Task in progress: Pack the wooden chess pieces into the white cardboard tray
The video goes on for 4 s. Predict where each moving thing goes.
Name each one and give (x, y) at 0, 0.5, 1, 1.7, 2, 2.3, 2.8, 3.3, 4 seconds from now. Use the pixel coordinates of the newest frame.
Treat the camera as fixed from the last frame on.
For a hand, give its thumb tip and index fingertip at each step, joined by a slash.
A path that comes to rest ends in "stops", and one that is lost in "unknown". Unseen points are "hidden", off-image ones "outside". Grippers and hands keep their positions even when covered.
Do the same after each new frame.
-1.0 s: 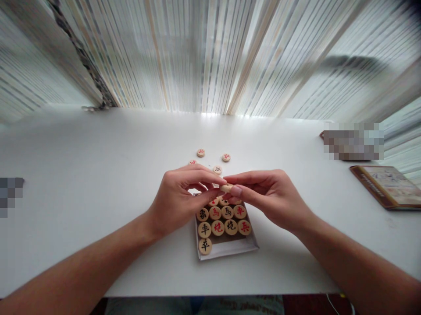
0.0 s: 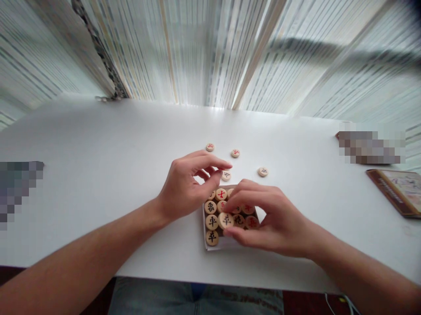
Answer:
round wooden chess piece with black character: (226, 220) (215, 238) (213, 238) stops
round wooden chess piece with red character: (201, 157) (201, 157) (201, 157) (201, 157) (201, 157) (201, 157) (201, 157) (201, 157) (208, 162)
left hand: (220, 172)/(233, 170) (220, 173)/(233, 171) (220, 173)/(233, 171) (220, 172)/(233, 170) (219, 167)/(228, 163) (207, 156)/(214, 149) (195, 142)/(199, 140) (198, 155)/(200, 150) (217, 166)/(213, 160)
right hand: (225, 227)/(226, 217) (213, 248)/(212, 237) (219, 242)/(217, 248) (215, 243)/(213, 245) (220, 235)/(219, 237) (258, 160)/(255, 170) (268, 145)/(261, 158) (262, 148)/(255, 156) (254, 156)/(251, 162)

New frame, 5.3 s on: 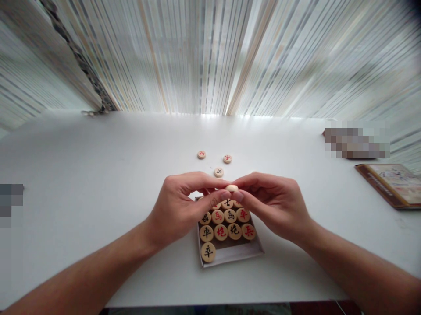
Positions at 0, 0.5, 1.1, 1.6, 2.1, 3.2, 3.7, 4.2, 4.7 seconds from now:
round wooden chess piece with red character: (232, 188) (231, 188) (234, 191) (231, 195) (232, 190) (230, 186) (230, 186) (231, 189) (231, 197)
left hand: (231, 193)/(237, 191) (231, 195)/(239, 185) (234, 201)/(241, 184) (238, 207)/(242, 188) (236, 202)/(237, 188) (231, 195)/(232, 181) (234, 194)/(232, 182) (235, 203)/(236, 182) (233, 207)/(243, 193)
right hand: (226, 198)/(225, 192) (229, 198)/(228, 196) (225, 211)/(228, 196) (225, 204)/(231, 204) (226, 208)/(229, 195) (231, 196)/(229, 181) (227, 201)/(224, 184) (227, 199)/(222, 191) (224, 210)/(230, 205)

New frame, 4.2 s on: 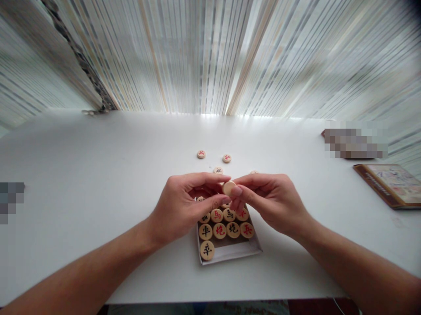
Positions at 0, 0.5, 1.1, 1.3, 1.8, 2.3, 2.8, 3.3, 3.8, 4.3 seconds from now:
round wooden chess piece with red character: (230, 188) (230, 196) (231, 192) (233, 193) (230, 189) (228, 191) (228, 192) (229, 194) (228, 196) (225, 217)
left hand: (233, 202)/(235, 181) (232, 206)/(242, 192) (233, 204)/(239, 187) (232, 204)/(242, 190) (232, 204)/(234, 188) (224, 195)/(227, 194) (223, 191)/(224, 187) (231, 199)/(224, 187) (225, 189)/(225, 185) (217, 179)/(219, 177)
right hand: (226, 198)/(221, 190) (223, 208)/(229, 204) (224, 207)/(225, 198) (224, 209)/(227, 200) (225, 207)/(224, 194) (224, 209)/(220, 184) (226, 201)/(223, 190) (226, 200)/(224, 193) (227, 202)/(224, 196) (224, 224)/(222, 217)

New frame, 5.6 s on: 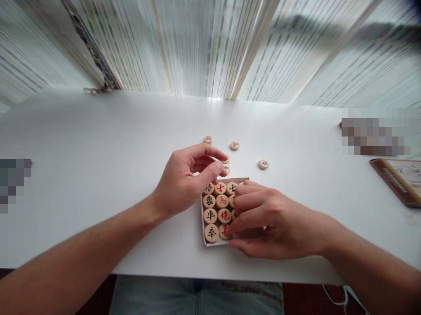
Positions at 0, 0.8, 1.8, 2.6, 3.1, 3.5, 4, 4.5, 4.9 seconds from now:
round wooden chess piece with red character: (208, 140) (208, 140) (199, 148) (234, 175) (238, 173) (239, 175) (237, 170) (242, 176) (238, 178)
left hand: (224, 165)/(228, 163) (203, 148)/(205, 149) (202, 151)/(205, 149) (233, 181)/(241, 159) (237, 179)/(242, 172) (237, 181)/(245, 172) (247, 177)/(245, 161) (240, 186)/(246, 171) (243, 186)/(250, 172)
right hand: (231, 239)/(234, 245) (245, 162)/(250, 179) (243, 161)/(242, 170) (233, 180)/(232, 179) (231, 185)/(233, 175) (232, 184)/(233, 178) (233, 190)/(231, 163) (233, 192)/(235, 179) (236, 178)/(236, 188)

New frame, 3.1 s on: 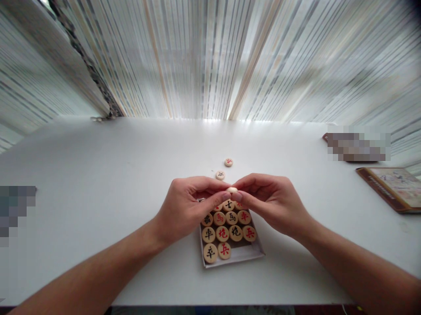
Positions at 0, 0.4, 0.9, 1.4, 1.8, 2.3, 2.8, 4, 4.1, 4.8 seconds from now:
round wooden chess piece with red character: (232, 191) (233, 193) (231, 189) (237, 194) (233, 196) (235, 193) (241, 192) (237, 196) (236, 195) (231, 187)
left hand: (232, 197)/(236, 190) (233, 199)/(239, 190) (240, 195)/(238, 180) (236, 204)/(240, 188) (238, 204)/(243, 190) (241, 202)/(239, 188) (237, 209)/(244, 192) (236, 199)/(237, 193) (235, 199)/(237, 194) (234, 196)/(235, 185)
right hand: (227, 203)/(228, 194) (228, 203)/(228, 196) (229, 209)/(225, 183) (228, 210)/(230, 197) (230, 196)/(232, 205) (228, 211)/(222, 192) (226, 204)/(231, 211) (228, 205)/(214, 190) (226, 206)/(216, 190) (233, 197)/(221, 181)

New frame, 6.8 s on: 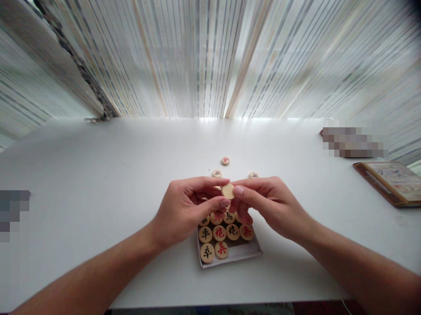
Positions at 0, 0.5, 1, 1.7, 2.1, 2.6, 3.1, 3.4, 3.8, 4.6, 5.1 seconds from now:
round wooden chess piece with red character: (228, 191) (230, 198) (231, 196) (231, 194) (229, 189) (226, 189) (225, 187) (226, 190) (228, 195) (224, 247) (224, 250)
left hand: (233, 203)/(233, 183) (233, 209)/(243, 194) (232, 205)/(237, 192) (230, 204)/(233, 187) (230, 200)/(231, 184) (234, 200)/(229, 185) (234, 202)/(225, 183) (230, 196)/(223, 186) (231, 204)/(223, 191) (215, 175)/(214, 183) (213, 175)/(214, 183)
right hand: (226, 194)/(224, 211) (223, 202)/(232, 219) (223, 208)/(226, 219) (226, 216)/(222, 213) (227, 202)/(222, 198) (230, 198)/(222, 187) (231, 196)/(221, 186) (228, 198)/(221, 189) (227, 202)/(222, 194) (226, 254)/(223, 252) (226, 259)/(222, 255)

